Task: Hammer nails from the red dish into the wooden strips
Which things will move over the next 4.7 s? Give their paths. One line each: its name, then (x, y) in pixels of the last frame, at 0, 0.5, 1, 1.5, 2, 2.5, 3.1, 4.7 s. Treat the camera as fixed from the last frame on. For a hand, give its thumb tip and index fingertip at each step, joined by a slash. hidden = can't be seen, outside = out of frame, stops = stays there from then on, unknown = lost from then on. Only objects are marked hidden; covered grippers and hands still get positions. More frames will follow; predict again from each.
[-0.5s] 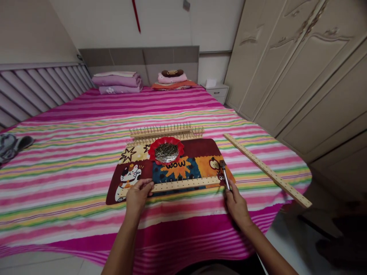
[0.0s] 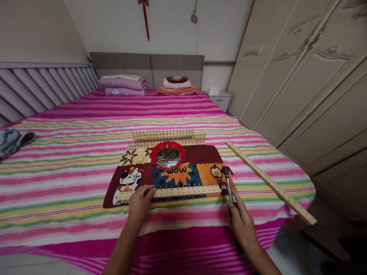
steel claw hammer: (231, 195) (171, 205) (210, 188) (227, 190) (228, 190) (228, 190) (228, 191) (221, 183)
small metal nail: hidden hidden hidden hidden hidden (153, 165) (145, 190) (150, 192)
left hand: (155, 189)/(155, 189) (155, 189)/(155, 191) (155, 190)/(156, 190) (163, 163)/(165, 164) (164, 161)/(165, 164) (155, 165)/(151, 164) (147, 188)/(143, 187) (149, 192)/(149, 190)
right hand: (230, 200)/(230, 188) (174, 211)/(166, 195) (211, 194)/(209, 180) (228, 197)/(227, 187) (228, 196)/(228, 186) (228, 197)/(228, 187) (228, 197)/(229, 187) (221, 189)/(220, 177)

